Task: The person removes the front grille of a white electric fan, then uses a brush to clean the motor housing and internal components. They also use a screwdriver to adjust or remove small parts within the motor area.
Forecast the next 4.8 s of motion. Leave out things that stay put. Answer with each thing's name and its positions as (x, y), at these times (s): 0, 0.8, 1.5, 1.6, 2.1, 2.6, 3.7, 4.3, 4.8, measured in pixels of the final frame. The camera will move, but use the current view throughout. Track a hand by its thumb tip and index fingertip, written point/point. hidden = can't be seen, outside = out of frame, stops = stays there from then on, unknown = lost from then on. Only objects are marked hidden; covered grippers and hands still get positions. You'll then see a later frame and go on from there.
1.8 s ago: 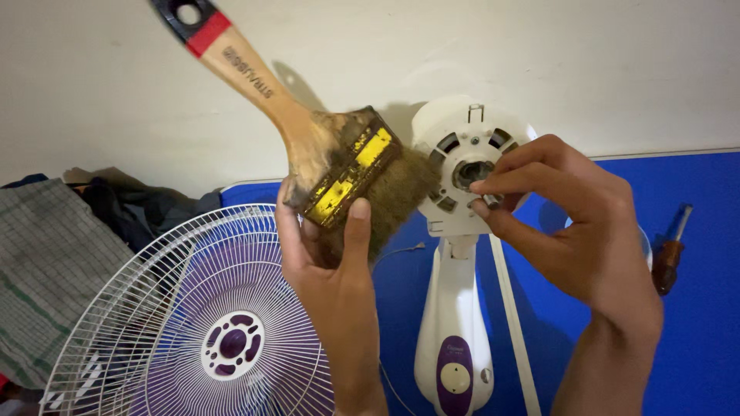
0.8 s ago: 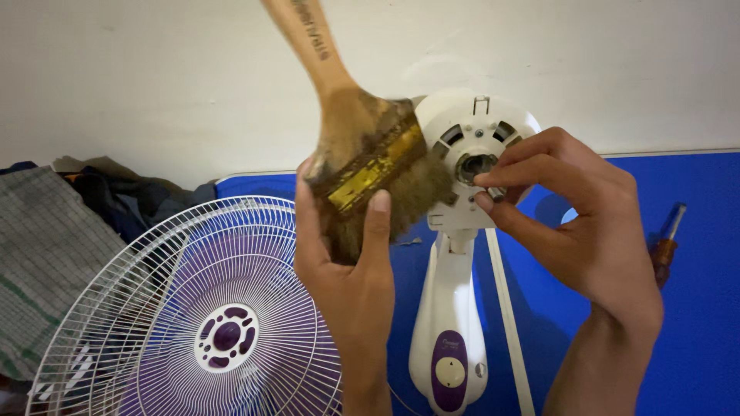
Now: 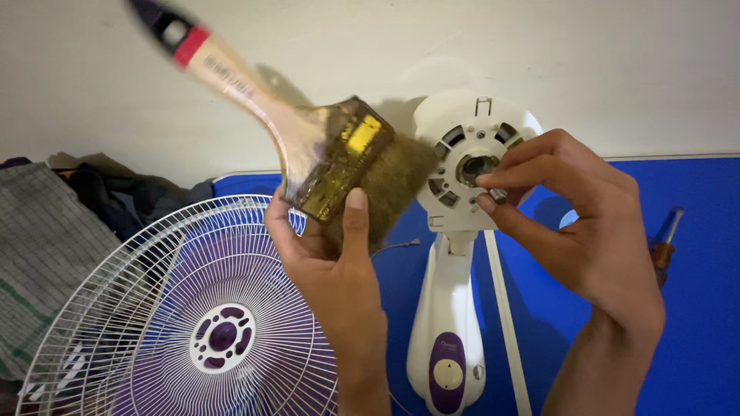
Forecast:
wide wooden-handled paintbrush: (310, 141) (354, 167) (367, 169) (357, 176) (329, 184) (352, 168) (364, 190) (340, 183) (346, 174)
left hand: (357, 194)/(299, 175) (388, 194)/(363, 167) (397, 194)/(371, 173) (399, 191)/(373, 172) (379, 197)/(351, 177) (394, 188)/(368, 164) (391, 222)/(360, 192) (377, 209)/(340, 185) (386, 197)/(355, 174)

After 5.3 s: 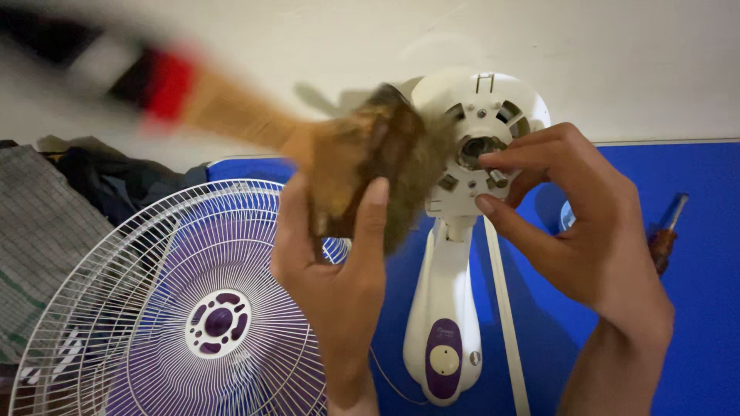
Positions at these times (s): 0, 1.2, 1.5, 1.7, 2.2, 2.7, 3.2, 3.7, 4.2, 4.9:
wide wooden-handled paintbrush: (333, 159) (332, 161) (321, 160) (366, 155) (378, 163) (372, 163) (377, 158) (343, 158) (349, 148) (320, 153)
left hand: (376, 183)/(342, 160) (378, 196)/(345, 164) (365, 186)/(330, 159) (399, 191)/(366, 155) (405, 203)/(369, 167) (402, 195)/(380, 198) (409, 181)/(377, 157) (385, 176)/(352, 158) (383, 168)/(352, 142) (352, 176)/(332, 141)
right hand: (483, 203)/(486, 158) (490, 199)/(495, 160) (491, 201)/(499, 161) (494, 200)/(498, 160) (494, 200)/(500, 162) (493, 200)/(501, 163) (496, 198)/(500, 161) (497, 198)/(498, 161) (501, 204)/(505, 168) (518, 194)/(527, 133)

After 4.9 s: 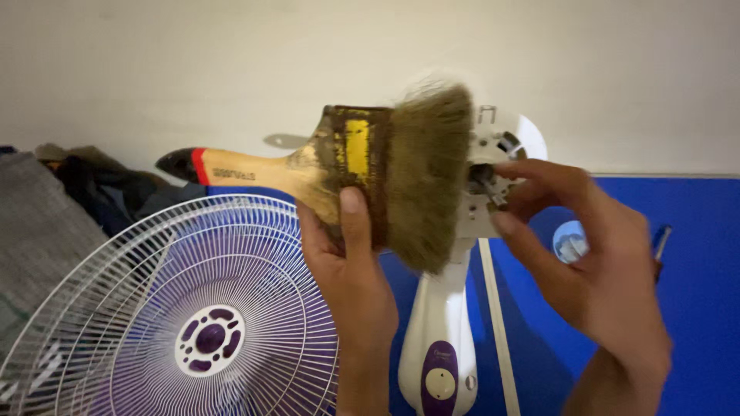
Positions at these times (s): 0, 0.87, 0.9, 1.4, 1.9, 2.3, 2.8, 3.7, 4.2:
wide wooden-handled paintbrush: (321, 173) (693, 132) (699, 126) (658, 66) (639, 132) (663, 139) (612, 150) (591, 137) (581, 140)
left hand: (350, 196)/(333, 163) (503, 240)/(490, 191) (502, 236)/(488, 190) (484, 220)/(487, 184) (479, 219)/(483, 192) (467, 216)/(478, 190) (463, 219)/(478, 188) (454, 211)/(466, 188) (457, 212)/(462, 182)
right hand: (504, 218)/(511, 163) outside/(725, 150) outside/(729, 149) (688, 161)/(674, 124) (599, 173)/(626, 127) (613, 166)/(652, 139) (562, 167)/(588, 143) (563, 160)/(601, 128) (566, 162)/(600, 127)

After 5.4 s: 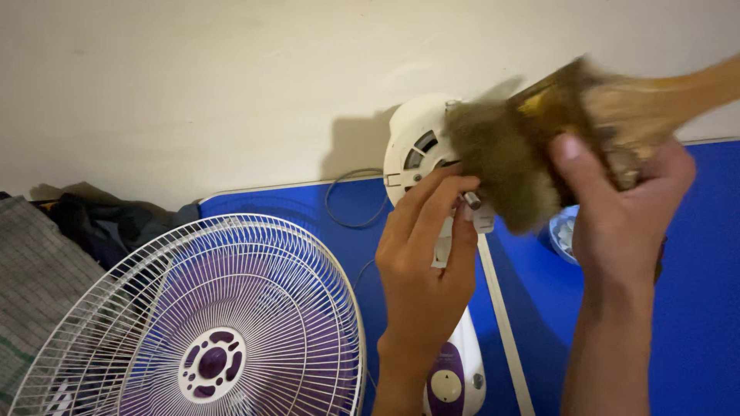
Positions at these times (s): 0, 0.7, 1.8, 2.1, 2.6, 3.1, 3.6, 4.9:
wide wooden-handled paintbrush: (607, 118) (721, 121) (488, 232) (493, 227) stops
screwdriver with stars-and-stripes handle: hidden (637, 290) (637, 290) (637, 290) (637, 290) (645, 291) (677, 295) hidden
left hand: (466, 210)/(468, 179) (468, 214)/(466, 174) (434, 205)/(438, 177) (434, 204)/(431, 173) (450, 214)/(442, 183) (460, 213)/(455, 182) (464, 213)/(460, 182) (479, 218)/(485, 178)
right hand: (571, 135)/(605, 113) (635, 130)/(681, 101) (481, 232)/(476, 210) (489, 212)/(491, 192) (634, 258)/(662, 240) (621, 282)/(644, 254) (643, 276)/(645, 259) (615, 226)/(736, 174)

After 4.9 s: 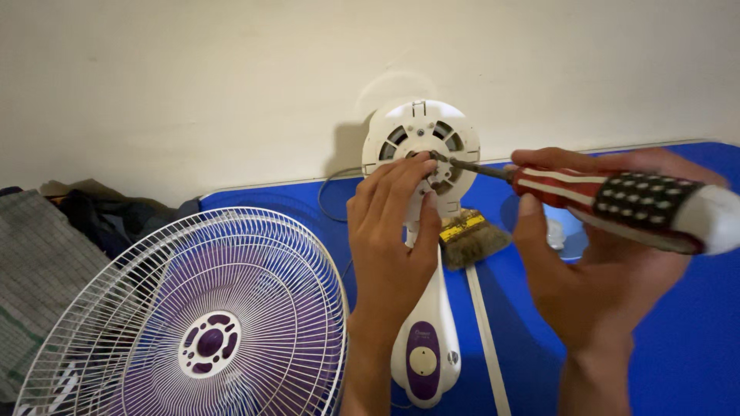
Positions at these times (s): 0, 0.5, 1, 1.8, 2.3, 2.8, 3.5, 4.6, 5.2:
right hand: (529, 200)/(595, 150) (518, 200)/(587, 159) (508, 203)/(586, 173) (552, 220)/(614, 197) (545, 232)/(595, 191) (556, 218)/(597, 197) (548, 225)/(604, 187) (562, 231)/(584, 209) (565, 236)/(610, 207)

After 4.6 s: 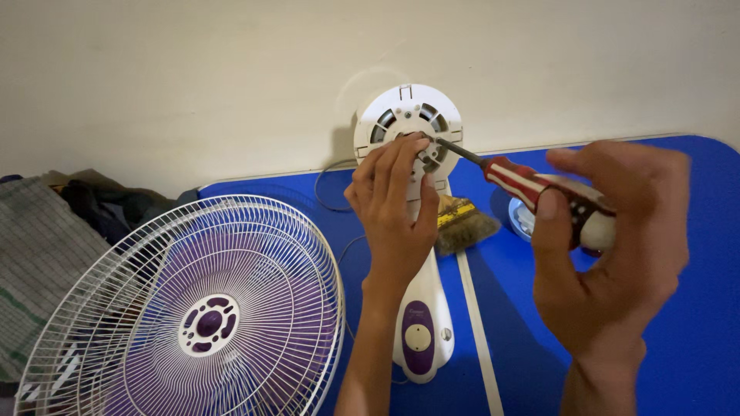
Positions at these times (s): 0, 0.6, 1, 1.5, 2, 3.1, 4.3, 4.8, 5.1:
screwdriver with stars-and-stripes handle: (530, 188) (535, 190) (533, 191) (539, 184) (535, 187) (550, 186) stops
left hand: (429, 181)/(423, 142) (430, 180)/(421, 141) (429, 181)/(421, 143) (429, 181)/(421, 141) (430, 181)/(422, 141) (428, 169)/(420, 145) stops
right hand: (552, 197)/(570, 173) (554, 204)/(594, 174) (542, 197)/(589, 166) (541, 204)/(596, 162) (545, 197)/(598, 166) (557, 194)/(632, 161) (568, 200)/(615, 163) (562, 195)/(620, 155) (557, 193)/(611, 158)

